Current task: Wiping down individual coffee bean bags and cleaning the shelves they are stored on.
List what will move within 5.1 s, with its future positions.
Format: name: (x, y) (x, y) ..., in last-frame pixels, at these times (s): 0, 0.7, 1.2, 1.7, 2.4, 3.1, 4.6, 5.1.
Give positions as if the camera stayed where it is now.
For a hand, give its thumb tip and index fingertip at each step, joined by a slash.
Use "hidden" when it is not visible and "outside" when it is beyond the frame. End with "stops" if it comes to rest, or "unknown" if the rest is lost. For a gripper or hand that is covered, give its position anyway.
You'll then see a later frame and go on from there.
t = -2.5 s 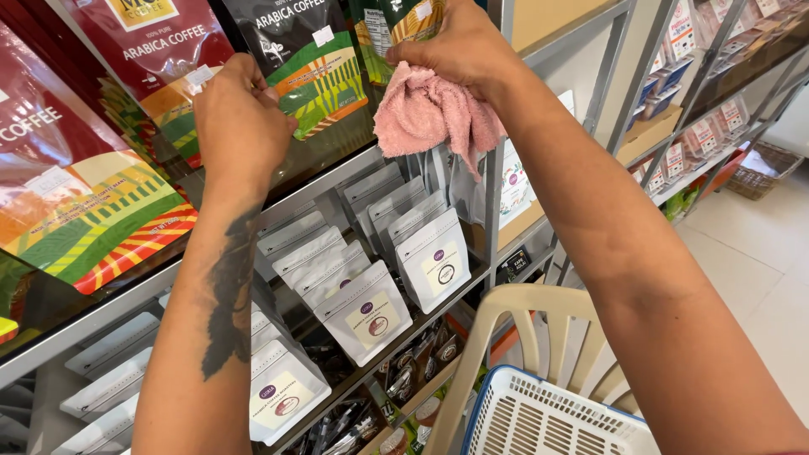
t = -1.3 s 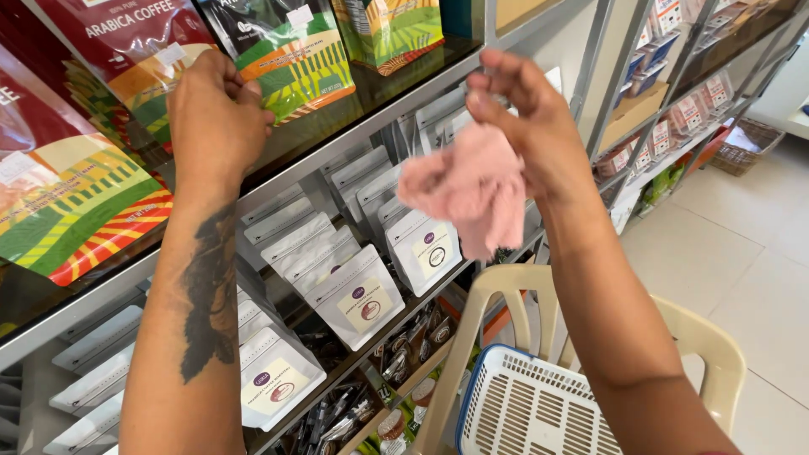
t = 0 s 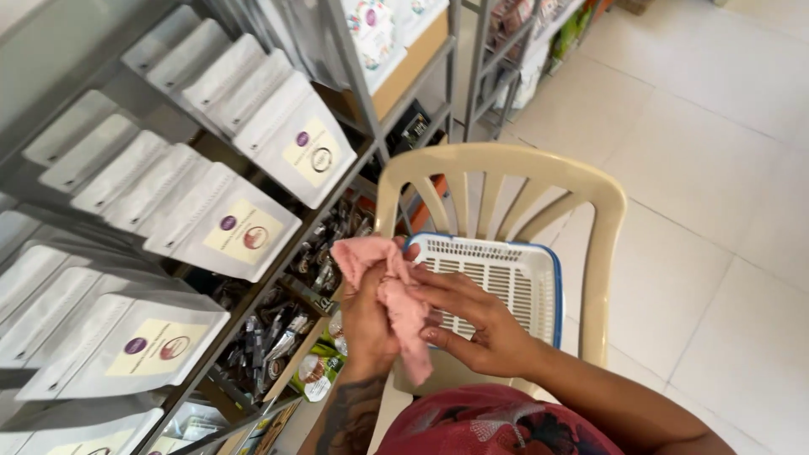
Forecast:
pink cloth: (392, 293) (374, 314) (379, 294) (383, 282) (423, 226) (443, 192) (457, 141) (515, 74)
beige plastic chair: (493, 246) (487, 234) (491, 236) (519, 247) (574, 176) (576, 132) (573, 92) (563, 31)
white basket with blue rim: (487, 291) (479, 274) (485, 274) (497, 281) (541, 213) (547, 170) (550, 122) (544, 104)
left hand: (380, 268)/(379, 240) (371, 297)/(371, 297) (374, 280)/(376, 266) (374, 275)/(387, 261) (417, 209)/(423, 211) (437, 170)/(447, 160) (468, 127)/(454, 120) (519, 63)/(518, 63)
right hand: (425, 338)/(410, 293) (578, 309)/(601, 288) (602, 264)/(612, 272) (644, 291)/(643, 309) (698, 225)/(697, 244) (693, 168)/(693, 186) (649, 117)/(675, 113) (536, 87)/(529, 76)

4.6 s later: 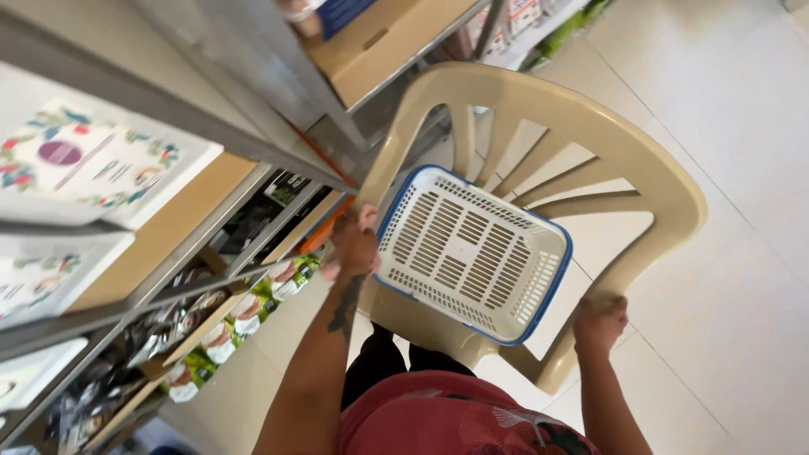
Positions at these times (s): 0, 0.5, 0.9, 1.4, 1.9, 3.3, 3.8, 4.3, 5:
pink cloth: (351, 246) (401, 258) (348, 250) (325, 275) (313, 315) (216, 409) (199, 399) (272, 327) (369, 255)
beige plastic chair: (506, 227) (476, 250) stops
left hand: (368, 232)/(357, 212) (403, 254)/(409, 242) (355, 265)/(360, 246) (313, 280)/(312, 249) (243, 285)/(265, 269) (187, 381)/(192, 341) outside/(77, 351) unknown
right hand: (580, 293)/(612, 294) (421, 289)/(422, 258) (363, 313)/(360, 242) (355, 328)/(348, 249) (360, 304)/(355, 303) unknown

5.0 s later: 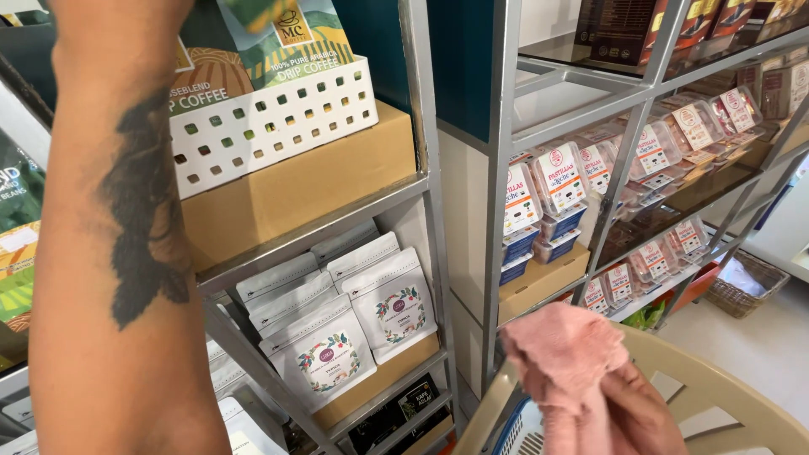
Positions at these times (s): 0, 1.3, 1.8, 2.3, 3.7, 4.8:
pink cloth: (566, 367) (556, 334) (588, 396) (491, 387) (535, 431) (548, 332)
light blue drip coffee sachet: (257, 10) (506, 367) (521, 369) (512, 322) (496, 361) (491, 349)
left hand: outside (468, 340)/(520, 351) (476, 343)/(506, 346) (477, 338)/(529, 333) (495, 376)/(473, 320) (470, 357)/(481, 352)
right hand: (605, 378)/(578, 346) (567, 356)/(560, 313) (582, 361)/(577, 331) (508, 420)/(507, 352) (538, 389)/(538, 334) (563, 319)/(545, 293)

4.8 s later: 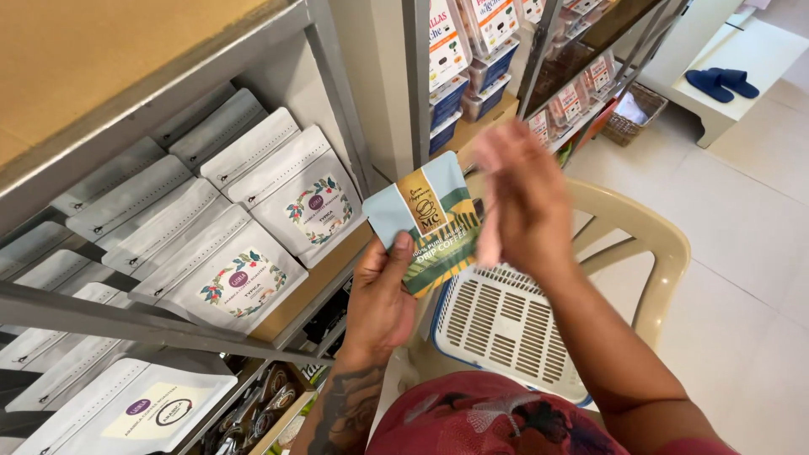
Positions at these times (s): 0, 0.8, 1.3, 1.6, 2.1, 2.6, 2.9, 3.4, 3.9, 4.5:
pink cloth: (490, 190) (536, 298) (553, 315) (541, 316) (519, 365) (489, 356) (490, 326) (493, 268) (495, 302) (528, 337)
light blue drip coffee sachet: (426, 222) (460, 270) (487, 283) (482, 289) (430, 291) (442, 306) (459, 289) (415, 237) (419, 245) (453, 268)
left hand: (404, 236)/(415, 229) (463, 281)/(452, 266) (478, 287)/(474, 274) (479, 293)/(470, 280) (428, 289)/(419, 282) (438, 308)/(430, 295) (460, 301)/(446, 281) (421, 260)/(421, 242) (412, 254)/(410, 245) (461, 281)/(445, 271)
right hand: (507, 170)/(483, 143) (500, 258)/(492, 243) (524, 279)/(518, 264) (513, 280)/(508, 268) (499, 322)/(489, 323) (468, 324)/(464, 294) (474, 289)/(471, 285) (470, 219)/(460, 200) (456, 261)/(447, 240) (492, 295)/(490, 286)

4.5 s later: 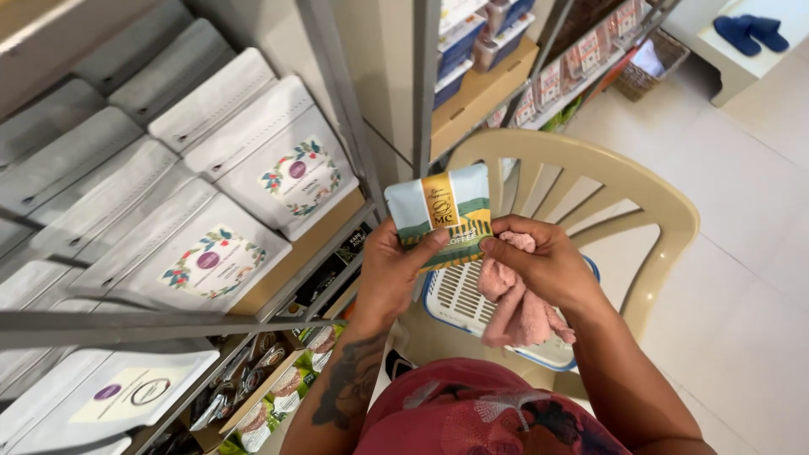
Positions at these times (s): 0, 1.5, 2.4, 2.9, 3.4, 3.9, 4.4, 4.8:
pink cloth: (518, 297) (450, 325) hidden hidden hidden (375, 218) (254, 129) (399, 142)
light blue drip coffee sachet: (441, 217) hidden hidden hidden hidden (440, 340) stops
light blue drip coffee sachet: hidden hidden hidden hidden hidden (161, 236) (221, 260) (216, 284)
left hand: (449, 235)/(431, 223) (453, 301)/(459, 291) (79, 364)/outside (70, 380)/(30, 301) (70, 373)/(33, 288) (166, 320)/(176, 258) (214, 314)/(236, 286) (205, 350)/(215, 308)
right hand: (482, 251)/(481, 240) (464, 305)/(459, 292) unknown

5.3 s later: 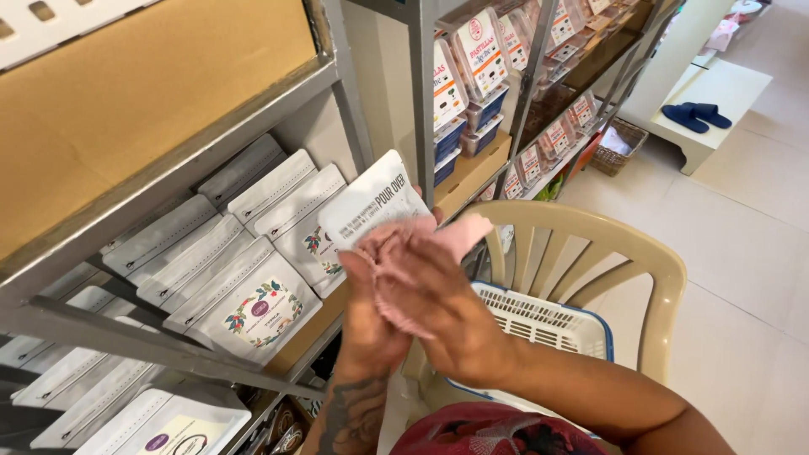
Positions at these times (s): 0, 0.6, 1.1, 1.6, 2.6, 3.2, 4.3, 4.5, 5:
pink cloth: (411, 259) (402, 248) (456, 303) (522, 301) (522, 384) (494, 450) (361, 243) (287, 258) hidden
light blue drip coffee sachet: (377, 212) (393, 211) (425, 234) (443, 246) (480, 351) (468, 418) outside hidden hidden
left hand: (347, 267)/(399, 234) (313, 261)/(396, 203) (396, 240)/(441, 209) (447, 272)/(428, 246) (465, 353)/(460, 340) (462, 420)/(449, 406) (372, 266)/(317, 190) (255, 272)/(216, 193) unknown
right hand: (414, 309)/(396, 268) (406, 278)/(376, 274) (451, 314)/(449, 249) (498, 273)/(488, 264) (512, 344)/(507, 339) (490, 405)/(492, 408) (388, 274)/(350, 157) (193, 99)/(154, 50) unknown

